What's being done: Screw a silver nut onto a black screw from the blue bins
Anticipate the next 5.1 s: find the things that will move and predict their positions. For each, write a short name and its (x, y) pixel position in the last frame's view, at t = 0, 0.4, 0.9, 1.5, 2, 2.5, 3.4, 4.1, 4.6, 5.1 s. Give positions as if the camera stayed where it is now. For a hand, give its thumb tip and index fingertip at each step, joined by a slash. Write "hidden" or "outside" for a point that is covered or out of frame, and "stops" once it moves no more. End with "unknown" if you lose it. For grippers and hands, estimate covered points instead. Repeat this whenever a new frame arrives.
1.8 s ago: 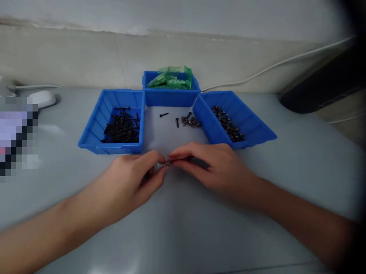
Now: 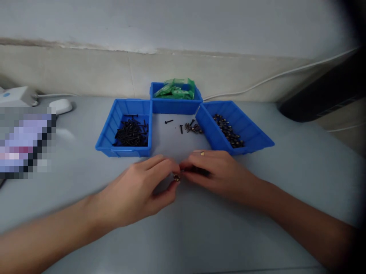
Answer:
silver nut: (177, 178) (175, 176) (178, 170) (178, 172) (181, 173) (181, 166) (180, 174) (180, 174) (179, 167) (179, 168)
left hand: (172, 181)/(179, 177) (175, 181)/(176, 179) (171, 175)/(171, 178) (171, 177)/(174, 179) (170, 176)/(168, 182) (170, 175)/(172, 178) (174, 179)/(170, 182) (172, 179)/(168, 184) (171, 177)/(169, 181) (172, 177)/(169, 180)
right hand: (181, 172)/(184, 177) (180, 179)/(182, 182) (184, 174)/(182, 175) (180, 177)/(184, 182) (183, 177)/(184, 176) (182, 172)/(178, 169) (182, 177)/(186, 177) (184, 178)/(185, 180) (185, 174)/(182, 172) (183, 174)/(181, 175)

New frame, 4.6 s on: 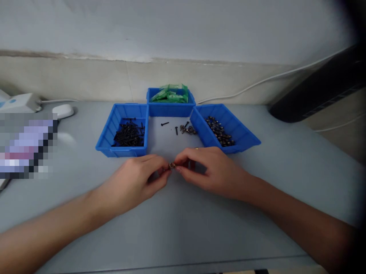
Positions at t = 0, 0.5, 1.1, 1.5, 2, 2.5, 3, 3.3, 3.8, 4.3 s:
right hand: (178, 171)/(175, 170) (176, 171)/(175, 173) (176, 175)/(181, 179) (175, 175)/(180, 179) (175, 173)/(177, 173) (177, 173)/(174, 172) (176, 172)/(172, 170) (175, 172)/(176, 174) (177, 173)/(171, 169) (176, 174)/(175, 174)

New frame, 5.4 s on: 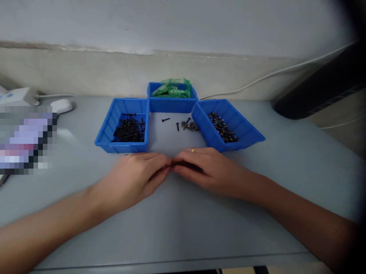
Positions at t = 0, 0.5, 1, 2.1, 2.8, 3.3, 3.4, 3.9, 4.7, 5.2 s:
left hand: (167, 169)/(163, 176) (167, 169)/(165, 176) (166, 168)/(166, 171) (167, 169)/(161, 175) (164, 167)/(165, 171) (164, 167)/(164, 170) (165, 168)/(168, 164) (169, 170)/(169, 170) stops

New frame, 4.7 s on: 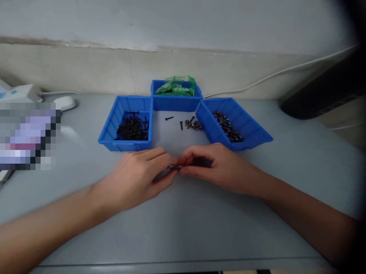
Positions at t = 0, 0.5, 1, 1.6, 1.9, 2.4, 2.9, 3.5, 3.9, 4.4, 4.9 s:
black screw: (173, 167) (173, 166) (174, 167) (180, 166) (181, 166) (179, 165) (178, 168) (175, 164) stops
right hand: (180, 171)/(180, 171) (181, 167)/(177, 169) (180, 169)/(183, 176) (185, 165)/(181, 176) (184, 164)/(181, 174) (218, 181)/(220, 178) (184, 167)/(186, 175) (186, 165)/(182, 170) (185, 167)/(185, 174) (185, 163)/(180, 168) (184, 167)/(181, 170)

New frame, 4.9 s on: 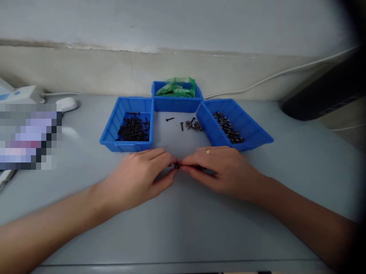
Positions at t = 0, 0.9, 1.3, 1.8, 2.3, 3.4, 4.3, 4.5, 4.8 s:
left hand: (173, 171)/(173, 169) (173, 173)/(176, 169) (173, 169)/(173, 168) (174, 169)/(171, 173) (170, 165)/(172, 169) (173, 168)/(171, 171) (173, 169)/(169, 174) stops
right hand: (185, 168)/(182, 171) (179, 173)/(182, 178) (182, 167)/(182, 171) (183, 168)/(179, 170) (182, 167)/(183, 169) (184, 167)/(188, 173) (182, 168)/(191, 174) stops

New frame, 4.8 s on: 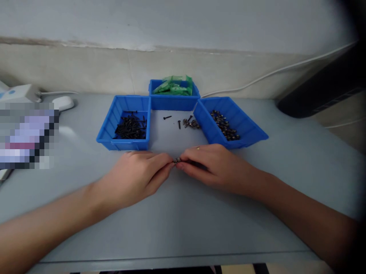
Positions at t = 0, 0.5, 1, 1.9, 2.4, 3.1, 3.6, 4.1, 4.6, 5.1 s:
left hand: (169, 166)/(165, 173) (168, 167)/(166, 172) (168, 167)/(164, 174) (169, 168)/(164, 175) (169, 168)/(164, 176) (172, 162)/(179, 164) (172, 164)/(172, 164) (170, 166)/(170, 168) (173, 166)/(180, 166) (174, 166)/(180, 165)
right hand: (178, 166)/(188, 172) (178, 165)/(183, 169) (178, 166)/(182, 169) (180, 165)/(179, 170) (180, 165)/(178, 169) (179, 163)/(181, 174) (181, 165)/(175, 168) (179, 160)/(179, 170) (180, 165)/(184, 174) (179, 166)/(184, 174)

